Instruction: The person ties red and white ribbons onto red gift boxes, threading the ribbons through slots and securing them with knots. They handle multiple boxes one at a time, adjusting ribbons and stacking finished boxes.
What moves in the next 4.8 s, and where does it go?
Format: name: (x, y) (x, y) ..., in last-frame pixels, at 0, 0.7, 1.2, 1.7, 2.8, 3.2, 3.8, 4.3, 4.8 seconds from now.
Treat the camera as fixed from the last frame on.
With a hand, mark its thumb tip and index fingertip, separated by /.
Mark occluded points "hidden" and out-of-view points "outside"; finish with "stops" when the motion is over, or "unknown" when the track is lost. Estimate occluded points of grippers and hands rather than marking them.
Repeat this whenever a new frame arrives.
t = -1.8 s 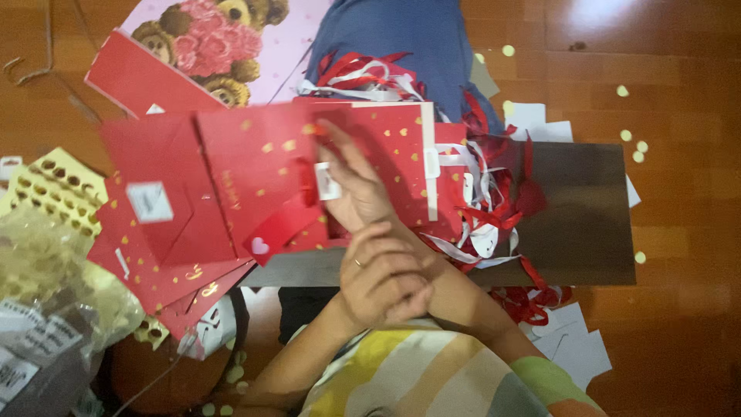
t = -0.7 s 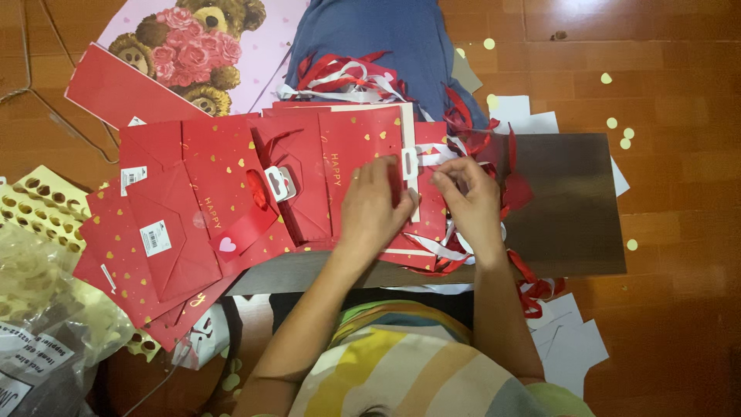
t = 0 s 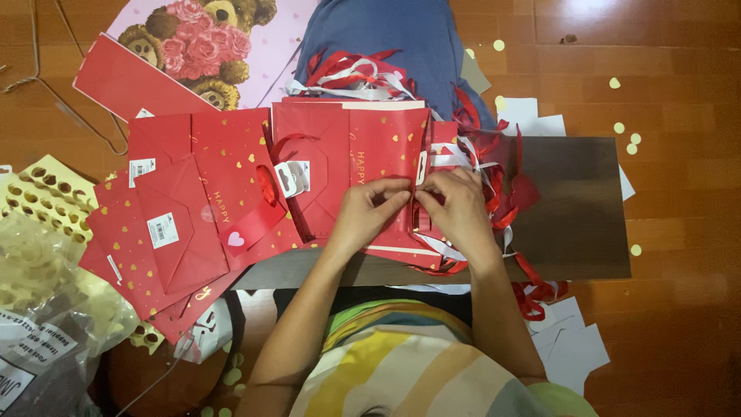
red satin ribbon: (411, 193) (402, 175) (387, 159) (391, 186) (386, 176) (393, 171) (399, 167) (456, 144) (450, 209)
left hand: (403, 197)/(407, 183) (391, 173)/(388, 174) (348, 136)/(348, 138) (387, 130)/(390, 127) (384, 131)/(404, 150) (398, 151)/(403, 150) (389, 131)/(405, 140) (407, 159)/(411, 148) (416, 188)/(409, 148)
right hand: (417, 194)/(424, 192) (426, 183)/(431, 184) (426, 181)/(437, 163) (406, 196)/(445, 138) (421, 156)/(419, 144) (418, 158)/(418, 143) (435, 145)/(432, 140) (500, 132)/(492, 127) (499, 150)/(487, 151)

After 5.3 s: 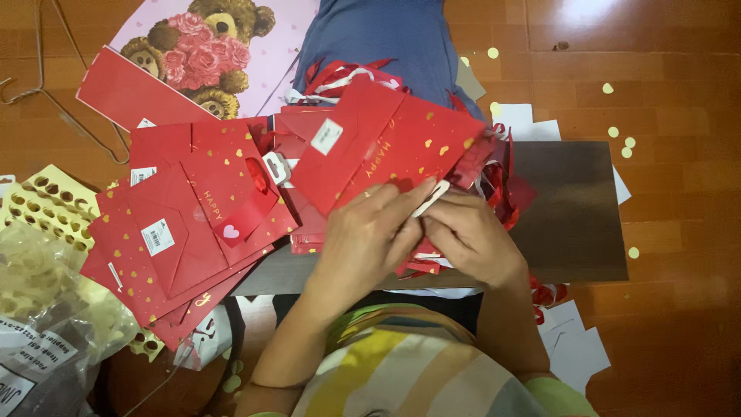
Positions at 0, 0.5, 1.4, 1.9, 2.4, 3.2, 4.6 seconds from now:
red gift bag with gold hearts: (380, 151) (371, 139) (357, 143) (360, 142) (361, 143) (360, 142) (351, 138)
red satin ribbon: (426, 214) (400, 215) (406, 178) (420, 209) (421, 212) (419, 209) hidden
left hand: (414, 218)/(430, 178) (381, 189)/(394, 153) (386, 168)/(389, 154) (417, 149)/(413, 142) (409, 168)/(404, 163) (414, 143)/(413, 140) (391, 135)/(392, 132)
right hand: (428, 220)/(413, 208) (440, 196)/(426, 193) (410, 188)/(425, 161) (421, 163)/(434, 138) (442, 151)/(432, 138) (421, 167)/(427, 137) (412, 140)/(412, 120)

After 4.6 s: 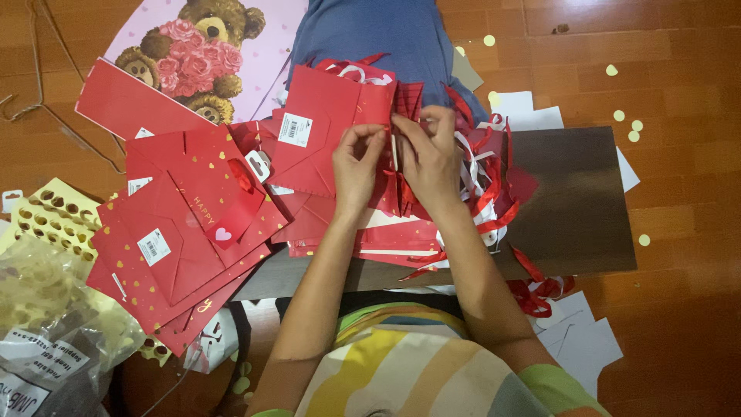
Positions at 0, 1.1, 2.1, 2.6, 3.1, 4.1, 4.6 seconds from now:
red satin ribbon: hidden hidden (503, 177) (446, 175) hidden hidden (423, 151)
red gift tag with pink heart: hidden hidden (484, 224) hidden hidden hidden (417, 200)
left hand: (382, 133)/(383, 130) (371, 160)/(382, 145) (370, 175)/(391, 151) (391, 187)/(391, 178) (386, 183)/(388, 176) (382, 172)/(386, 160) (429, 223)/(407, 182)
right hand: (403, 138)/(401, 117) (412, 192)/(408, 168) (511, 168)/(508, 173) (430, 186)/(441, 169) (401, 193)/(400, 179) (428, 197)/(418, 189) (441, 156)/(427, 127)

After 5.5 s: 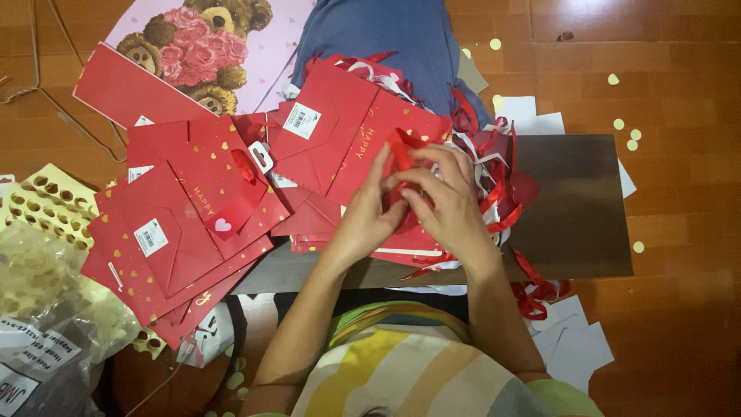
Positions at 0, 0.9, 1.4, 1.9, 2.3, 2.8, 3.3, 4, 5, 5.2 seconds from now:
red satin ribbon: (401, 156) (417, 150) (407, 201) (419, 176) (399, 151) (381, 149) (373, 153) (383, 159) (403, 150) (406, 148)
red gift tag with pink heart: (402, 197) (402, 196) (424, 176) (425, 168) (400, 118) (383, 114) (381, 115) (383, 116) (396, 134) (400, 131)
left hand: (403, 204)/(386, 142) (400, 180)/(404, 170) (364, 208)/(379, 211) (410, 199)/(415, 200) (406, 191)/(399, 194) (395, 181)/(396, 163) (394, 185)/(392, 160) (400, 189)/(399, 162) (387, 161)/(386, 144) (388, 145)/(389, 138)
right hand: (406, 194)/(404, 177) (411, 187)/(417, 181) (439, 170)/(442, 170) (433, 161)/(435, 154) (427, 143)/(433, 113) (441, 184)/(443, 174) (448, 179)/(445, 159) (411, 196)/(413, 185) (457, 190)/(459, 185) (442, 179)/(447, 169)

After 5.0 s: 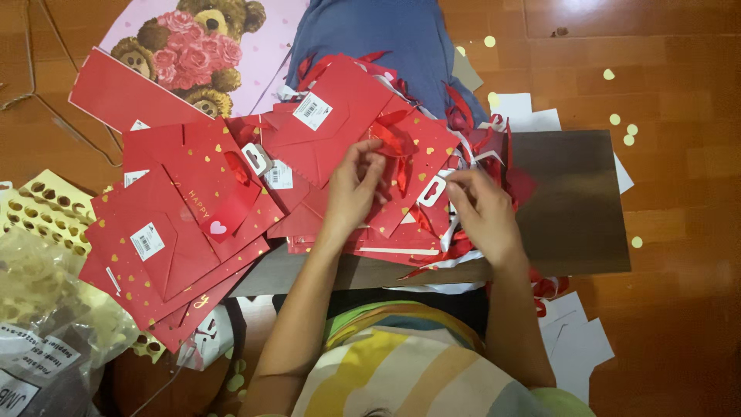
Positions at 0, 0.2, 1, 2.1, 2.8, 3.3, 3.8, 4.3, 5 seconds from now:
red satin ribbon: (395, 148) (398, 146) (411, 134) (388, 164) hidden hidden (426, 157) (443, 154) (467, 151)
red gift tag with pink heart: (388, 133) (391, 130) (396, 115) hidden hidden hidden hidden hidden (410, 150)
left hand: (379, 160)/(378, 143) (380, 144)/(380, 137) (402, 132)/(405, 111) (379, 80)/(374, 49) (417, 168)/(420, 160) (412, 170)/(414, 158) (409, 164)/(411, 154) (418, 159)/(418, 147) (383, 134)/(396, 130)
right hand: (449, 188)/(451, 182) (434, 177)/(438, 166) (410, 166)/(408, 157) (438, 180)/(442, 156) (446, 181)/(444, 167) (439, 184)/(438, 164) (441, 163)/(437, 147) (437, 168)/(433, 154) (539, 146)/(535, 144)

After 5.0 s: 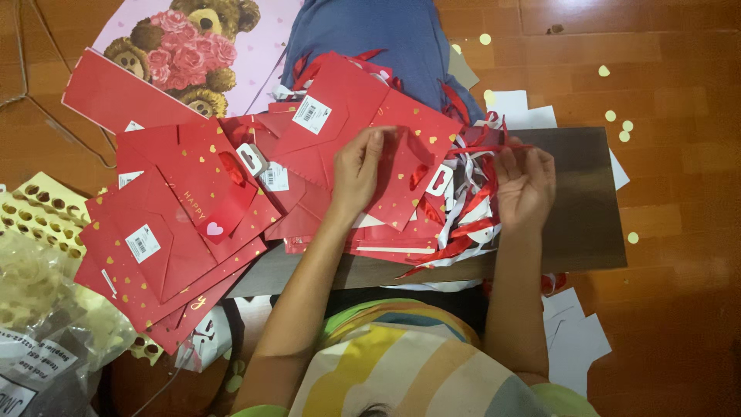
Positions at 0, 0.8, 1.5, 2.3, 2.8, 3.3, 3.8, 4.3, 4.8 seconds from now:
red gift bag with gold hearts: (365, 140) (368, 147) (366, 146) (366, 143) (358, 140) (356, 142) (357, 140) (405, 150) (274, 166)
red satin ribbon: (463, 151) (418, 181) (418, 179) (418, 176) (408, 169) (400, 175) (407, 168) (450, 181) (279, 197)
red gift tag with pink heart: (405, 151) (403, 148) (392, 184) (391, 178) (380, 167) (380, 170) (381, 173) (408, 184) (212, 190)
left hand: (379, 134)/(391, 130) (420, 154)/(405, 128) (387, 180)/(392, 157) (413, 211)/(399, 194) (412, 209)/(394, 191) (397, 209)/(387, 200) (399, 202)/(391, 201) (408, 225)/(399, 232) (237, 258)/(224, 262)
right hand: (534, 146)/(530, 144) (442, 168)/(441, 159) (427, 168)/(431, 164) (454, 171)/(452, 165) (436, 189)/(430, 166) (433, 159)/(428, 148) (419, 190)/(421, 178) (417, 198)/(415, 180) (413, 223)/(403, 204)

